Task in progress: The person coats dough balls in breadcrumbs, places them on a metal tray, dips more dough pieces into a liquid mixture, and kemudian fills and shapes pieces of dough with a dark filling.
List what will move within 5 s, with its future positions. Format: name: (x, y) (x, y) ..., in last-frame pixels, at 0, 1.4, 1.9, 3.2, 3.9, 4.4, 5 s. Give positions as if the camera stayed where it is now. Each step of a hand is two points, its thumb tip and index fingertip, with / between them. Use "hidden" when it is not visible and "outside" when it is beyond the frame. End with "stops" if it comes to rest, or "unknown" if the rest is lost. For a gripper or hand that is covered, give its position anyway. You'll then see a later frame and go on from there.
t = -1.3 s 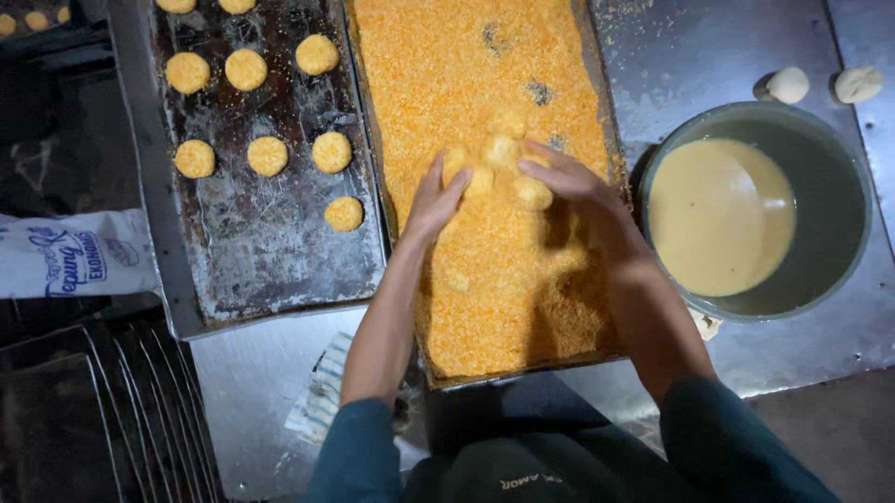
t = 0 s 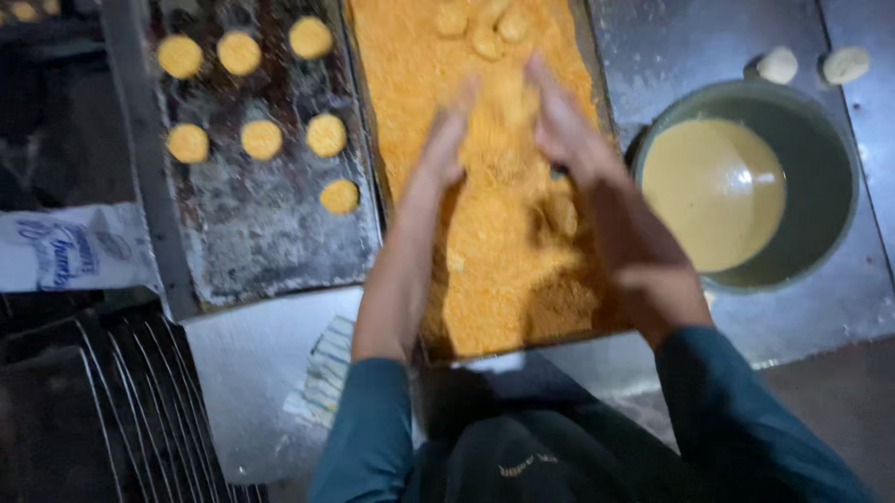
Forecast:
blue-striped cloth: (322, 374) (322, 374) (322, 374) hidden (378, 398) (402, 398) (345, 387)
left hand: (470, 80)/(494, 79) (491, 144)/(461, 127) (524, 252)/(512, 213) (440, 218)/(421, 178) (393, 453)/(388, 433) (412, 432)/(416, 416) (489, 430)/(465, 412)
right hand: (535, 58)/(498, 65) (497, 127)/(514, 88) (484, 108)/(501, 66) (524, 244)/(517, 207) (603, 430)/(579, 392) (439, 472)/(429, 458) (697, 334)/(711, 319)

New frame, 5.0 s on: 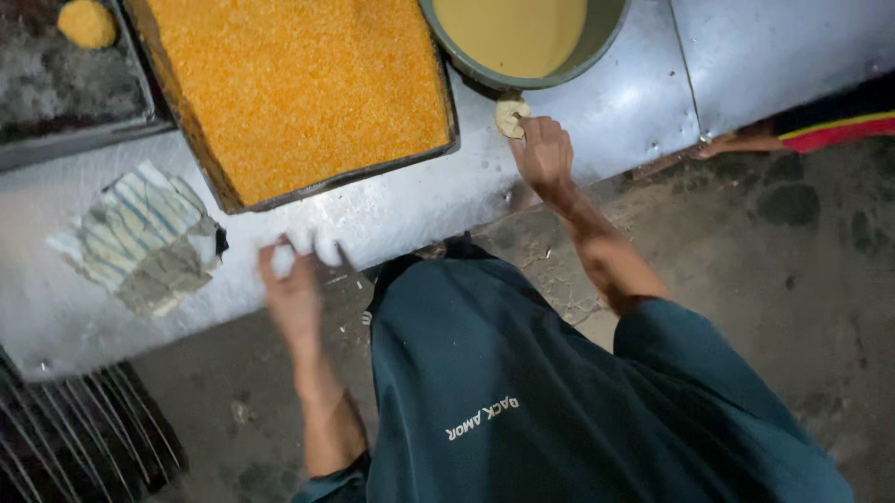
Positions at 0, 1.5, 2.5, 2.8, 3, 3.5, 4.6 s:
filled pale dough ball: (512, 117) (384, 213) (312, 248) (300, 262) (263, 254) (265, 268) (109, 303)
left hand: (302, 256)/(279, 244) (385, 229)/(368, 197) (281, 274)/(288, 243) (288, 280)/(281, 251) (251, 267)/(243, 235) (212, 283)/(239, 250) (36, 325)/(61, 297)
right hand: (515, 146)/(524, 126) (408, 240)/(396, 224) (361, 236)/(354, 220) (296, 270)/(285, 242) (264, 275)/(244, 271) (256, 263)/(249, 242) (44, 333)/outside

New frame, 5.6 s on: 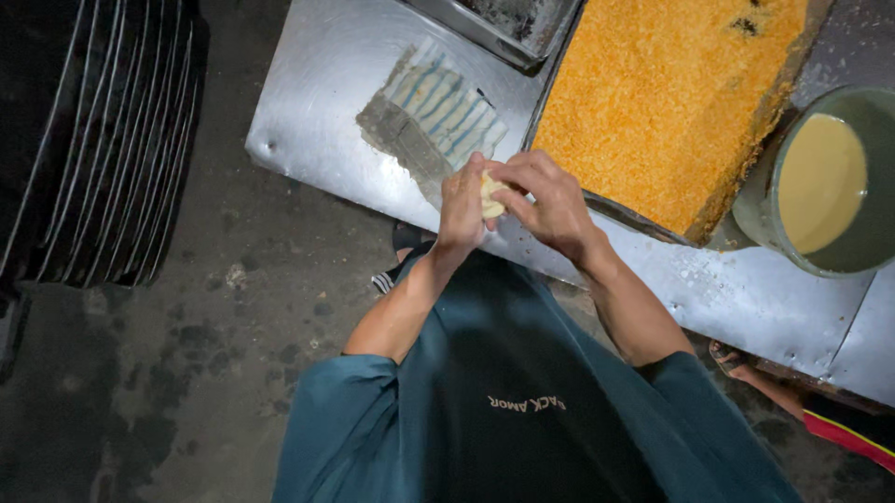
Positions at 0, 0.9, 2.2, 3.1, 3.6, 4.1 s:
filled pale dough ball: (491, 194) (478, 181) (483, 199) (472, 179) (471, 169) (460, 168)
left hand: (473, 157)/(503, 175) (451, 138)/(498, 141) (475, 147)/(508, 172) (456, 140)/(493, 153) (436, 154)/(478, 149) (449, 155)/(466, 137)
right hand: (498, 199)/(497, 170) (496, 187)/(494, 171) (493, 205)/(487, 173) (476, 178)/(472, 167) (486, 171)/(485, 159) (474, 177)/(469, 164)

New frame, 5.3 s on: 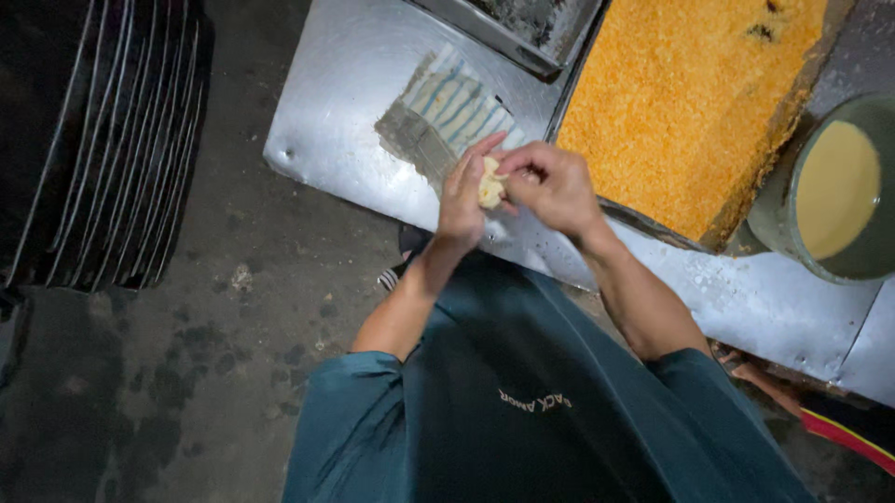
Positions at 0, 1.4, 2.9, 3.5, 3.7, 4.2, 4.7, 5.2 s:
filled pale dough ball: (489, 183) (478, 193) (470, 195) (498, 212) (485, 205) (485, 205) (491, 218) (529, 216)
blue-striped cloth: (445, 119) (445, 119) (445, 119) (423, 126) (415, 124) stops
left hand: (470, 161)/(496, 136) (459, 158)/(481, 176) (449, 161)/(479, 175) (416, 144)/(409, 104) (367, 164)/(345, 124) (270, 297)/(263, 288) (335, 245)/(333, 230) (517, 224)/(523, 207)
right hand: (504, 177)/(500, 170) (489, 203)/(486, 191) (488, 218)/(474, 203) (513, 227)/(497, 221) (522, 200)/(512, 172) (496, 167)/(495, 115) (500, 222)/(504, 200) (551, 212)/(557, 203)

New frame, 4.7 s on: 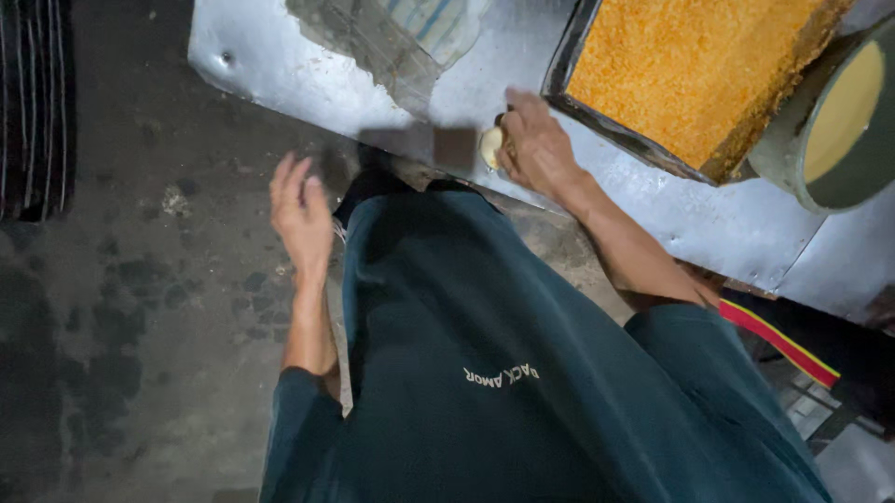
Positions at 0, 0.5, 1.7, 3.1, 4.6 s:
filled pale dough ball: (494, 147) (550, 153) (719, 128) (853, 325) outside
left hand: (308, 182)/(304, 163) (537, 163)/(542, 141) (689, 119)/(686, 115) (836, 310)/(839, 307) outside
right hand: (504, 151)/(510, 124) (574, 148)/(581, 135) (740, 105)/(740, 90) (841, 329)/(838, 316) outside

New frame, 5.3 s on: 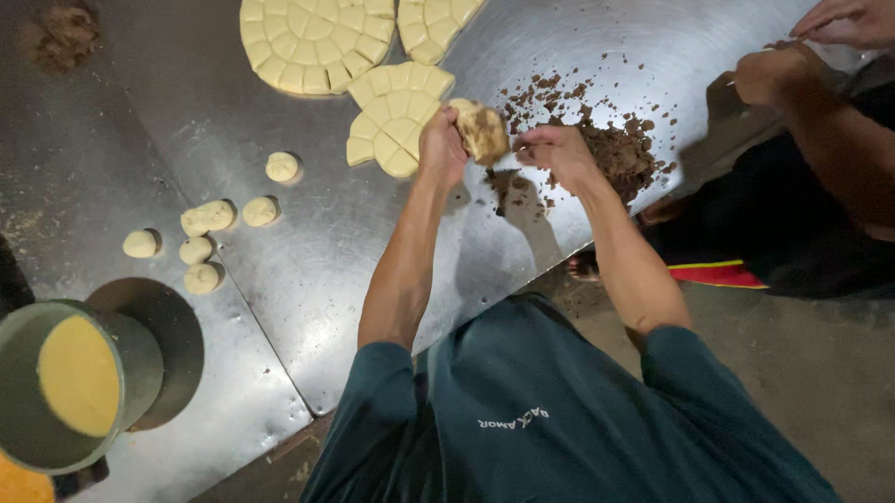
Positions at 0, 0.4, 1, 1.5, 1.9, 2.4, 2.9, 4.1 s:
filled pale dough ball: (480, 131) (486, 116) (500, 125) (508, 160) (409, 192) (295, 313) (91, 148) hidden
left hand: (453, 112)/(464, 103) (465, 105)/(471, 93) (486, 105)/(493, 99) (498, 131)/(506, 138) (372, 246)/(364, 223) (248, 432)/(254, 422) (256, 444)/(262, 431) outside/(210, 472)
right hand: (527, 149)/(517, 137) (529, 156)/(526, 142) (544, 147)/(546, 126) (515, 155)/(505, 155) (426, 191)/(428, 180) (313, 313)/(310, 306) (226, 211)/(219, 197) (260, 447)/(193, 437)

